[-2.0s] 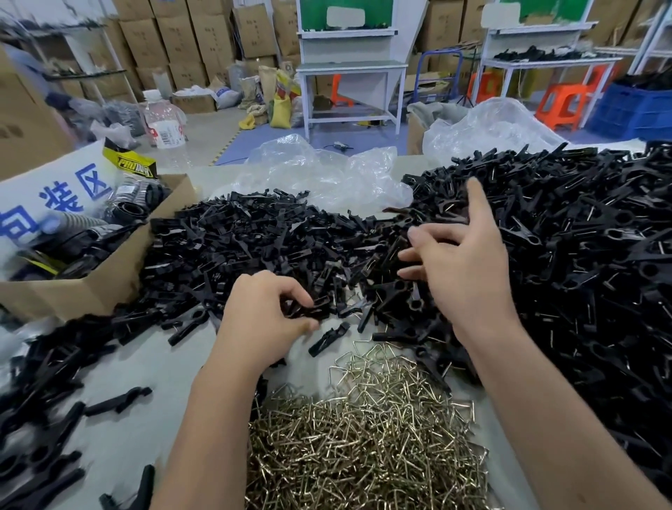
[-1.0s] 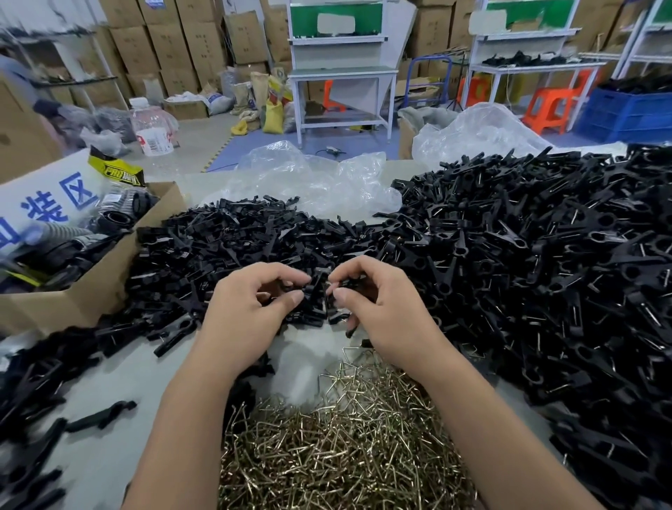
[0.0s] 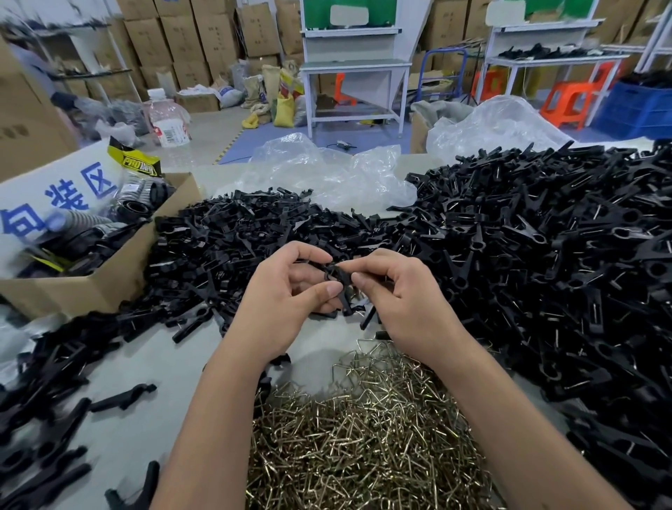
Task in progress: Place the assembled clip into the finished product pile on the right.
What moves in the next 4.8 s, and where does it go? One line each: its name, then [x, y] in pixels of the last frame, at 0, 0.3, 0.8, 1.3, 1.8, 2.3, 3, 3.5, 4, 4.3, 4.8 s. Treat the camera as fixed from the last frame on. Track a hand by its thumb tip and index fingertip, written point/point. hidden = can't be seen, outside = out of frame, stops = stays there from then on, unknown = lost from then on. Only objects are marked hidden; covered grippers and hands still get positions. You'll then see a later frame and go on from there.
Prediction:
black plastic clip: [336, 279] [334, 278] [338, 278] [338, 280] [320, 269] [311, 269] [330, 281] [328, 281] [341, 282] [341, 279] [395, 228]
brass wire spring: hidden hidden hidden hidden hidden [341, 322] [345, 277] [344, 278] [351, 280] hidden hidden
left hand: [337, 284]/[328, 262] [336, 282]/[333, 261] [340, 282]/[334, 259] [339, 284]/[333, 262] [317, 276]/[309, 262] [311, 274]/[299, 250] [330, 292]/[320, 269] [329, 292]/[320, 270] [343, 309]/[332, 278] [342, 296]/[330, 272] [328, 294]/[315, 265]
right hand: [358, 274]/[340, 267] [355, 276]/[339, 267] [358, 273]/[347, 270] [355, 275]/[345, 271] [354, 282]/[361, 280] [350, 314]/[341, 318] [343, 275]/[353, 274] [348, 277]/[349, 277] [356, 272]/[326, 264] [362, 275]/[331, 265] [394, 231]/[385, 199]

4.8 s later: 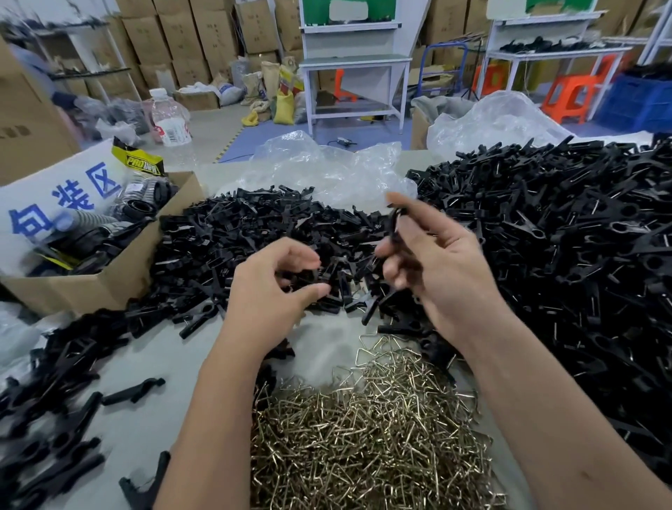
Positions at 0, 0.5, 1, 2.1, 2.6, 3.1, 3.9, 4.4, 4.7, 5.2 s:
black plastic clip: hidden [310, 313] [294, 297] [322, 282] [334, 289] [339, 279] [339, 278] [339, 276] stops
left hand: [330, 290]/[317, 262] [317, 317]/[316, 306] [300, 297]/[293, 292] [333, 294]/[319, 273] [341, 303]/[327, 282] [347, 299]/[325, 274] [348, 288]/[330, 269] [340, 289]/[321, 266] stops
right hand: [394, 227]/[386, 196] [349, 317]/[317, 294] [324, 318]/[331, 302] [356, 273]/[332, 272] [357, 276]/[339, 285] [351, 267]/[342, 273] [352, 269]/[340, 273] [351, 264]/[339, 264] [345, 268]/[334, 267] [350, 265]/[338, 263]

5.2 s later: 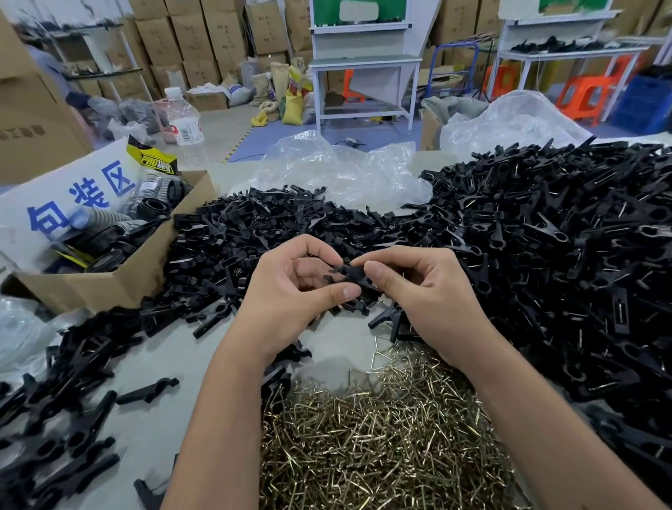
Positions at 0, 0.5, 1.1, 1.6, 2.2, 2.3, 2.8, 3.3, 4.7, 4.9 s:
black plastic clip: [352, 276] [349, 279] [348, 281] [351, 276] [320, 265] [321, 266] [329, 265] [352, 273] [363, 292] [364, 282]
brass wire spring: hidden hidden hidden hidden hidden [348, 379] [368, 305] [373, 264] hidden hidden
left hand: [359, 288]/[339, 265] [363, 294]/[341, 271] [363, 293]/[342, 271] [355, 278]/[344, 272] [324, 274]/[311, 260] [324, 276]/[311, 260] [336, 282]/[313, 263] [354, 289]/[333, 269] [363, 309]/[328, 273] [368, 304]/[322, 270]
right hand: [369, 266]/[356, 264] [365, 270]/[353, 268] [365, 274]/[352, 278] [348, 282]/[348, 289] [346, 364]/[358, 359] [345, 364]/[358, 363] [375, 297]/[371, 298] [377, 266]/[384, 260] [390, 286]/[341, 281] [384, 274]/[343, 256]

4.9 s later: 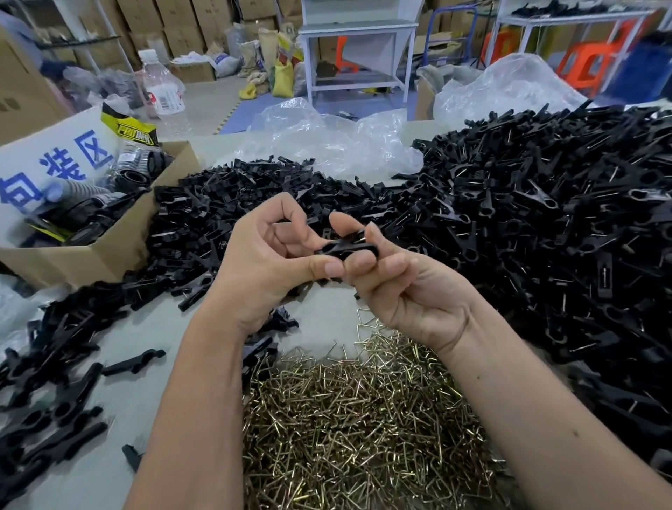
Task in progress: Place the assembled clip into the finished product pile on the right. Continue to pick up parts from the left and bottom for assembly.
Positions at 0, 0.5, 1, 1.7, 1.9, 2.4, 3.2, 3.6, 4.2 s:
black plastic clip: hidden hidden hidden hidden hidden hidden [290, 273] [293, 284] [288, 253]
black plastic clip half: hidden hidden hidden hidden hidden hidden hidden [337, 262] [344, 245]
left hand: [351, 270]/[305, 238] [338, 279]/[307, 252] [343, 272]/[304, 244] [346, 275]/[335, 244] [354, 276]/[348, 248] [345, 265]/[341, 234] [296, 284]/[293, 269] [286, 279]/[290, 279] [282, 222]/[284, 228]
right hand: [366, 238]/[326, 221] [361, 239]/[342, 236] [369, 240]/[332, 233] [364, 261]/[365, 260] [363, 260]/[364, 263] [357, 250]/[357, 228] [337, 298]/[317, 286] [344, 271]/[326, 248] [340, 257]/[338, 232]

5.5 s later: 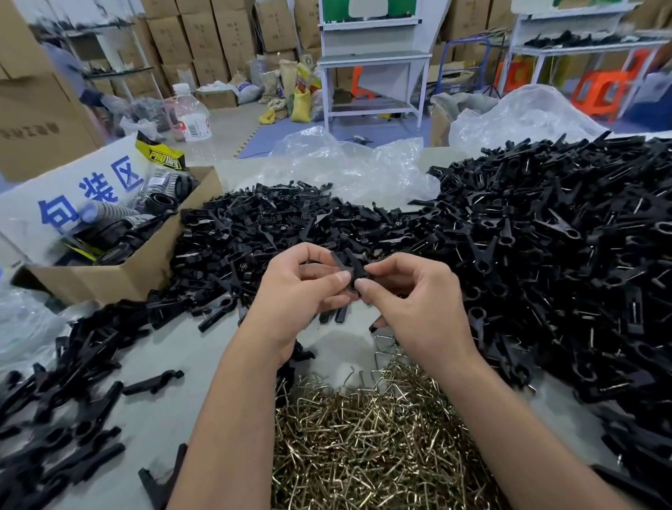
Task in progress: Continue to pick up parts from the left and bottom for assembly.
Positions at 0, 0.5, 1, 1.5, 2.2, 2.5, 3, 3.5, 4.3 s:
black plastic clip: [352, 268] [352, 265] [353, 263] [355, 263] [363, 260] [356, 261] [304, 233] [326, 242] [317, 245]
left hand: [345, 278]/[337, 268] [345, 274]/[339, 264] [344, 270]/[344, 261] [345, 271]/[344, 263] [354, 266]/[361, 258] [366, 274]/[364, 261] [318, 241]/[290, 224] [326, 251]/[324, 231] [322, 258]/[312, 248]
right hand: [361, 281]/[366, 273] [357, 277]/[365, 270] [362, 281]/[366, 255] [361, 278]/[366, 254] [356, 283]/[374, 277] [347, 300]/[362, 286] [287, 401]/[319, 388] [326, 358]/[338, 349] [384, 313]/[352, 319]

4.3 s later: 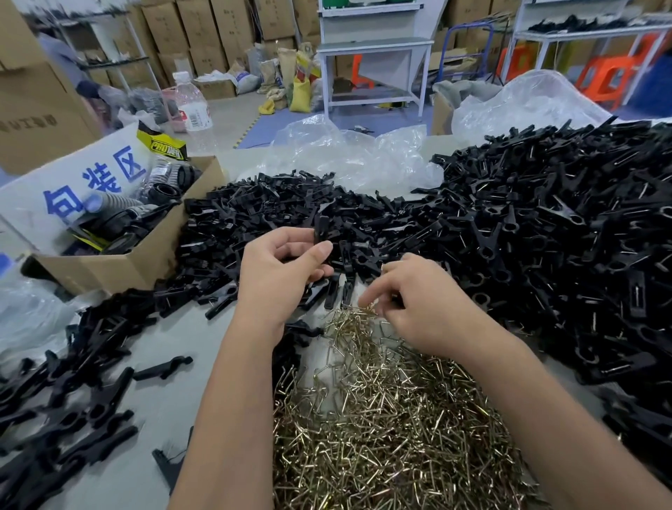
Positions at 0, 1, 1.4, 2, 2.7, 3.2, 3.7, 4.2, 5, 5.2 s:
black plastic clip: [321, 232] [361, 260] [363, 261] [366, 263] [373, 260] [370, 256] [377, 264] hidden hidden hidden
black plastic clip half: hidden hidden hidden hidden hidden hidden hidden [327, 274] [325, 269] [320, 256]
black plastic clip: hidden [393, 299] [393, 299] [393, 299] [393, 299] [393, 299] [393, 299] [393, 299] [373, 299] [375, 294]
brass wire spring: [369, 308] [376, 257] [378, 256] [381, 261] [381, 253] hidden hidden hidden hidden hidden
left hand: [327, 246]/[317, 235] [357, 280]/[357, 253] [362, 278]/[361, 255] [366, 280]/[364, 256] [371, 283]/[360, 244] [374, 278]/[333, 248] [378, 283]/[336, 255] [343, 278]/[342, 264] [325, 273]/[328, 255] [315, 258]/[322, 243]
right hand: [388, 299]/[357, 306] [380, 254]/[384, 256] [382, 253]/[387, 256] [383, 256]/[388, 257] [386, 253]/[362, 259] [396, 245]/[353, 241] [394, 246]/[374, 248] [426, 223]/[439, 179] [361, 302]/[368, 289] [368, 292]/[364, 274]

